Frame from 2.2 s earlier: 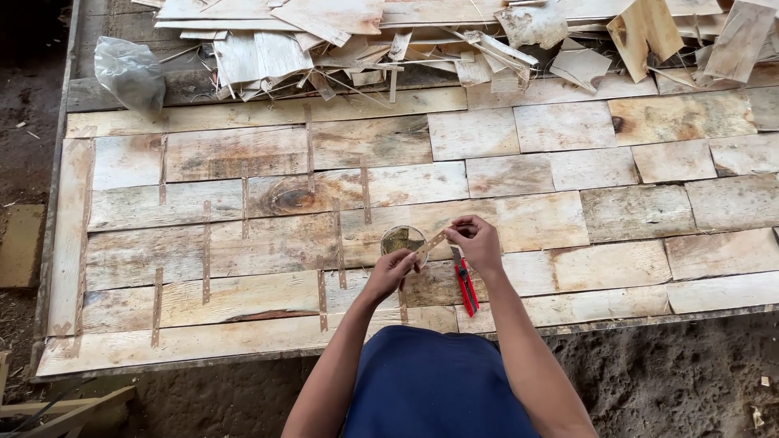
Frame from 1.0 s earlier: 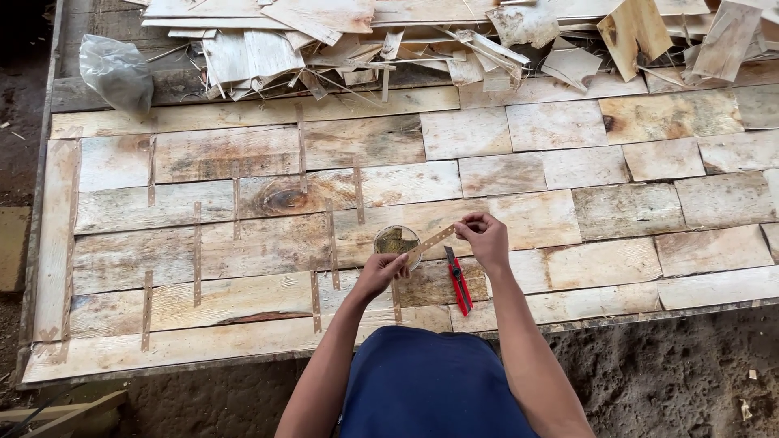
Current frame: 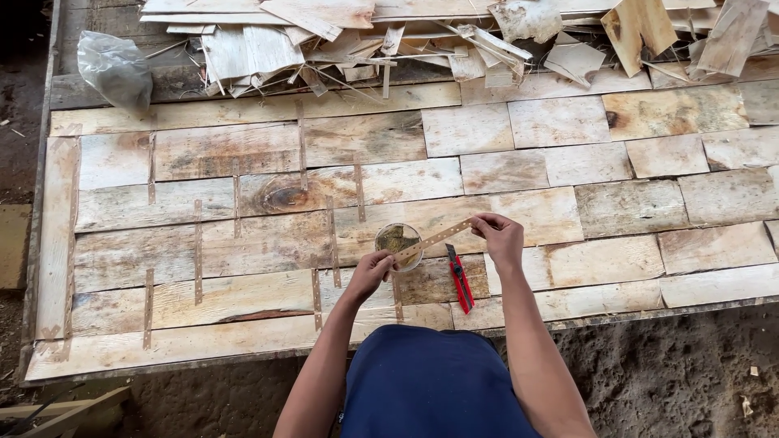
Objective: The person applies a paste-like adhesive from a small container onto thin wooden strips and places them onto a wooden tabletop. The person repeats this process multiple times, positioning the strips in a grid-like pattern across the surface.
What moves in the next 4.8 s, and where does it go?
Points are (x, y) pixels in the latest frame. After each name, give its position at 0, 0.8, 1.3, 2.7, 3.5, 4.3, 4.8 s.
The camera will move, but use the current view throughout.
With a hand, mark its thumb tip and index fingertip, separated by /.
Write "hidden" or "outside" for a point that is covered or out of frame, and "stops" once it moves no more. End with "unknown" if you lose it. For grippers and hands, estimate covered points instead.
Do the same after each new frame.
perforated brown tape strip: (435, 240) (440, 240) (420, 254) hidden (406, 246) (430, 236) (430, 223)
small brown tape roll: (391, 264) (389, 265) (396, 266) hidden (383, 254) (354, 261) (337, 265)
left hand: (394, 259)/(398, 270) (391, 256)/(394, 270) (400, 253)/(401, 271) (407, 255)/(409, 266) (384, 247)/(390, 244) (367, 245)/(360, 227) (393, 253)/(397, 246)
right hand: (472, 219)/(476, 217) (484, 220)/(489, 215) (426, 241)/(424, 235) (407, 261)/(405, 256) (409, 248)/(409, 245) (432, 216)/(440, 208) (466, 199)/(467, 200)

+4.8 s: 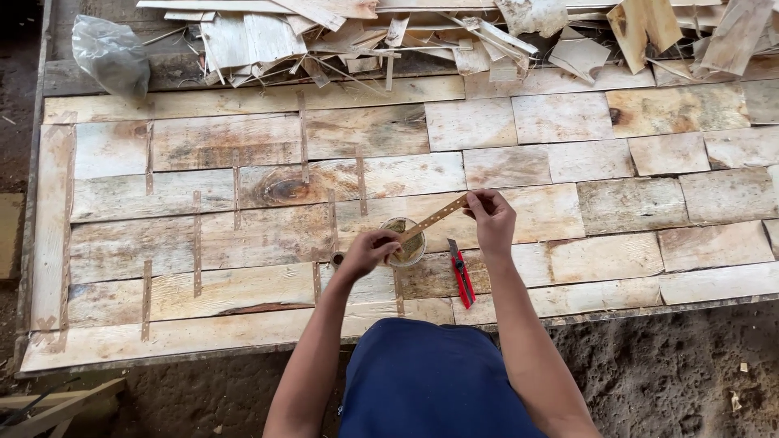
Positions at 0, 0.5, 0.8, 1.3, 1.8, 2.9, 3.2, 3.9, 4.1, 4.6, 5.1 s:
perforated brown tape strip: (433, 218) (381, 227) (369, 235) (370, 225) (373, 224) (372, 223) (367, 227) (373, 235) (376, 234) (376, 232) (388, 237)
left hand: (396, 247)/(399, 240) (336, 226)/(328, 215) (317, 209)/(305, 195) (398, 270)/(405, 242) (397, 274)/(403, 240) (403, 276)/(407, 238) (398, 272)/(402, 234) (398, 273)/(410, 239) (397, 272)/(410, 239) (395, 273)/(407, 238) (406, 271)/(409, 240)
right hand: (470, 194)/(472, 195) (429, 227)/(433, 226) (409, 242)/(409, 240) (406, 244)/(405, 243) (413, 241)/(410, 240) (413, 244)/(407, 250) (414, 248)/(410, 250) (417, 247)/(419, 249) (420, 248)/(421, 251) (420, 253)/(422, 253) (436, 248)/(436, 251)

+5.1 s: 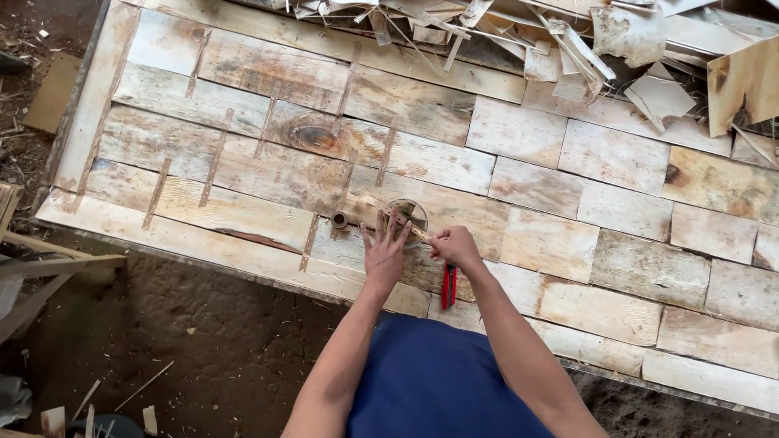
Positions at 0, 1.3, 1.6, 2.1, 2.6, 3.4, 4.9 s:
perforated brown tape strip: (392, 214) (432, 234) (437, 236) (444, 240) (446, 237) (493, 191) (489, 149)
left hand: (397, 253)/(411, 224) (401, 255)/(414, 224) (401, 256)/(412, 224) (402, 257)/(413, 224) (399, 256)/(411, 221) (462, 181)/(480, 165) (486, 149)/(478, 124)
right hand: (433, 241)/(433, 244) (468, 252)/(473, 253) (478, 253)/(483, 255) (486, 260)/(491, 261) (486, 255)/(493, 258) (508, 202)/(507, 206) (496, 149)/(511, 136)

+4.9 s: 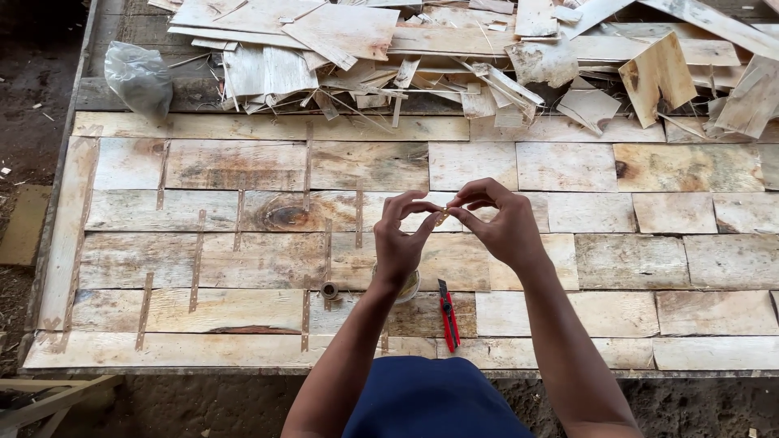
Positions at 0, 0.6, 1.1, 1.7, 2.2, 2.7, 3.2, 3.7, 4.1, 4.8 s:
perforated brown tape strip: (443, 214) (446, 217) (444, 212) (446, 209) (439, 177) (431, 166) stops
left hand: (441, 214)/(427, 195) (422, 228)/(419, 205) (430, 237)/(429, 212) (431, 238)/(429, 217) (428, 240)/(423, 219) (427, 215)/(420, 207) (428, 207)/(421, 205) stops
right hand: (449, 213)/(459, 199) (457, 208)/(469, 192) (461, 203)/(471, 187) (467, 186)/(479, 173) (449, 119)/(457, 108) (433, 116)/(436, 107) (429, 124)/(432, 115) stops

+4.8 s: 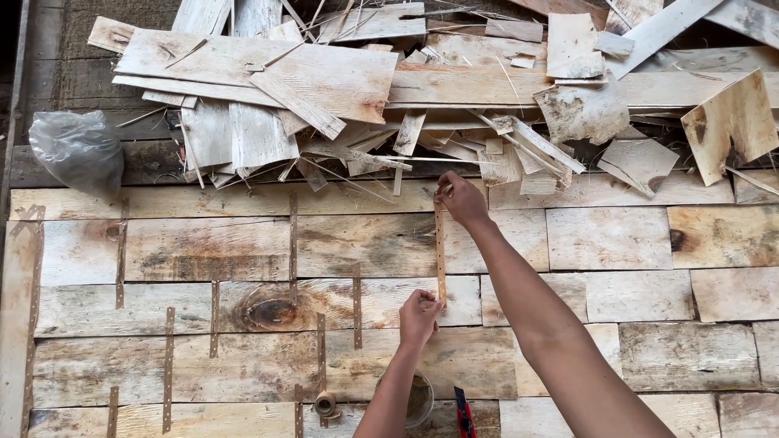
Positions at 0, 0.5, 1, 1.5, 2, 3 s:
right hand: (436, 200)/(438, 186) (434, 198)/(441, 187) (433, 196)/(448, 196) (435, 208)/(454, 204) (433, 216)/(453, 205) (431, 231)/(455, 220)

